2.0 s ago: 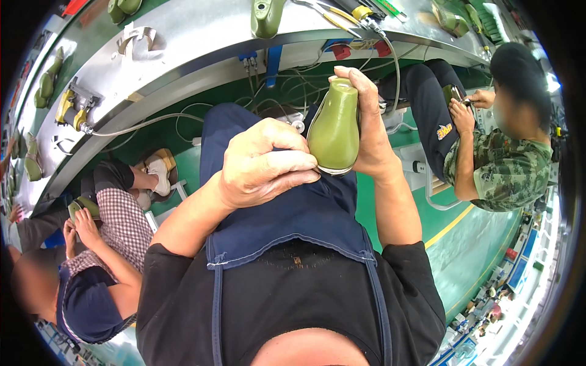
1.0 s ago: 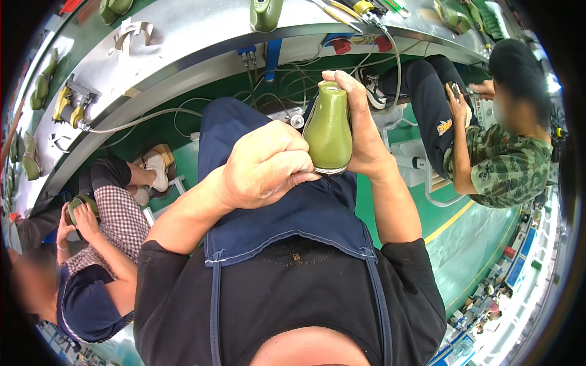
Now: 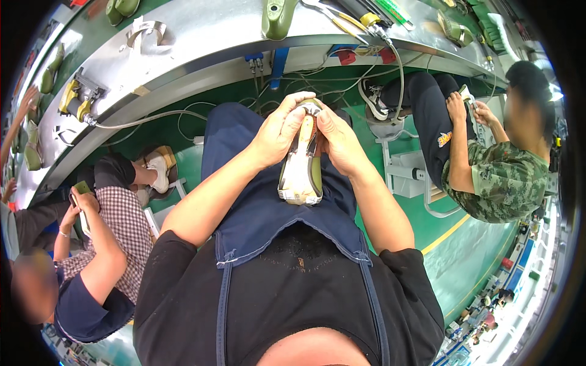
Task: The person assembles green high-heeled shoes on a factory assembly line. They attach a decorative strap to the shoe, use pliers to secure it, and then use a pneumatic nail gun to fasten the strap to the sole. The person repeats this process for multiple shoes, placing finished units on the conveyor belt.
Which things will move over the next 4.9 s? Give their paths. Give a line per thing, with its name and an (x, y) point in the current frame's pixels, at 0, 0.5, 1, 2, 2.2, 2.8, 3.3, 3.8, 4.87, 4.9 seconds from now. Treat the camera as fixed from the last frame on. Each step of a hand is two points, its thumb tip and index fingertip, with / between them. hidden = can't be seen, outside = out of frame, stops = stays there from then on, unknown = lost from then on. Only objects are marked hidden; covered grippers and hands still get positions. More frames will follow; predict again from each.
green shoe last with glittery band: (302, 156) (308, 158) (309, 142) (218, 7) (209, 9) stops
green shoe last with glittery band: (278, 17) (278, 17) (278, 17) (278, 17) (278, 17) (278, 17) (278, 17) outside (346, 136) (343, 142)
metallic looped shoe strap: (146, 34) (146, 34) (146, 34) (156, 13) (188, 3) (282, 12) (292, 4) (275, 27) (356, 138) (352, 139)
left hand: (303, 110)/(314, 97) (311, 131)/(305, 99) (310, 167)/(293, 106) (141, 14)/(150, 7) (151, 2)/outside outside outside outside (340, 158)/(335, 117) (341, 162)/(331, 128)
right hand: (322, 110)/(307, 101) (314, 134)/(316, 104) (345, 170)/(317, 94) (220, 40)/(238, 9) (250, 17)/outside outside outside (283, 48)/(288, 44) (385, 125)/(359, 122) (377, 130)/(356, 126)

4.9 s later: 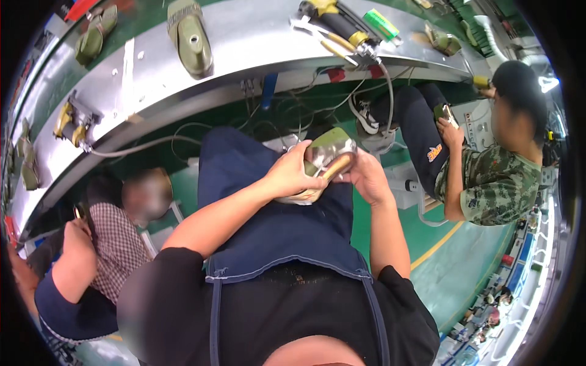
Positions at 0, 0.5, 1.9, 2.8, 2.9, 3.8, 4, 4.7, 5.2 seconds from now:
green shoe last with glittery band: (323, 163) (296, 178) (292, 174) (292, 174) (292, 174) (293, 174) (294, 174) stops
metallic looped shoe strap: (331, 160) (297, 151) (303, 134) (304, 135) (304, 135) (301, 140) stops
yellow-handled pliers: (328, 40) (328, 40) (328, 40) (328, 40) (328, 40) (328, 40) (328, 40) (328, 40) (305, 48)
left hand: (322, 183)/(312, 149) (307, 174)/(302, 171) (294, 140)/(296, 130) (297, 134)/(295, 132) (297, 134)/(295, 132) (305, 177)/(297, 168) (304, 183)/(299, 174) (299, 186)/(288, 178) (302, 186)/(291, 181)
right hand: (355, 150)/(336, 146) (303, 146)/(302, 148) (306, 140)/(307, 132) (308, 136)/(308, 136) (308, 136)/(308, 137) (295, 159)/(291, 165) (291, 166)/(285, 171) (307, 148)/(314, 147) (301, 61)/(315, 42)

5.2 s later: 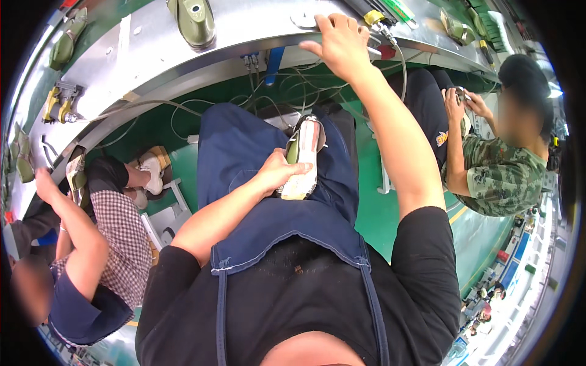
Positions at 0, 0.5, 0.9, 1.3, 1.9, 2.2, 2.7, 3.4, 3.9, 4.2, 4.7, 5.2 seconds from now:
yellow-handled pliers: (316, 25) (336, 161) (335, 158) (334, 157) (331, 159) (329, 160) (329, 160) (329, 166) (332, 138) (323, 136) (322, 144) (326, 148)
left hand: (309, 166)/(297, 161) (313, 166)/(298, 161) (312, 166)/(297, 161) (315, 166)/(300, 163) (313, 167)/(296, 160) (313, 165)/(295, 160) (312, 166)/(299, 162) (319, 140)/(303, 156) (317, 144)/(304, 154) (317, 143)/(304, 153) (318, 153)/(303, 149) (312, 159)/(293, 131)
right hand: (312, 37)/(327, 20) (351, 174)/(350, 168) (346, 171)/(348, 168) (347, 170)/(347, 167) (343, 173)/(343, 170) (342, 173)/(343, 170) (341, 173)/(342, 170) (333, 169)/(338, 161) (341, 155)/(339, 137) (329, 151)/(322, 119) (327, 156)/(323, 125) (336, 157)/(337, 152)

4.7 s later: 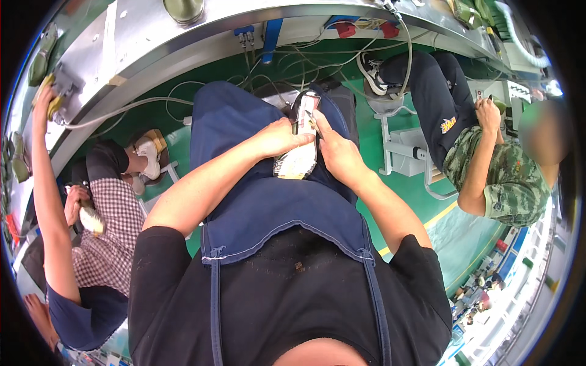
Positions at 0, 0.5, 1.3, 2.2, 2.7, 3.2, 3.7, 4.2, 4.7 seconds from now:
yellow-handled pliers: (319, 128) (320, 134) (318, 132) (334, 128) hidden hidden hidden hidden hidden
yellow and black pneumatic nail gun: (383, 3) (383, 3) (383, 3) (383, 3) outside (362, 58) (347, 133) (328, 124) (355, 9)
left hand: (314, 139)/(299, 133) (307, 146)/(287, 114) (307, 145)/(288, 116) (302, 122)/(302, 127) (304, 127)/(295, 119) (303, 126)/(298, 118) (305, 124)/(294, 117) (312, 140)/(297, 120) (312, 144)/(298, 122)
right hand: (324, 142)/(319, 109) (334, 144)/(335, 138) (338, 138)/(336, 135) (348, 135)/(347, 129) outside (371, 92)/(370, 77) (362, 157)/(363, 145) (354, 150)/(359, 141) (366, 30)/(370, 17)

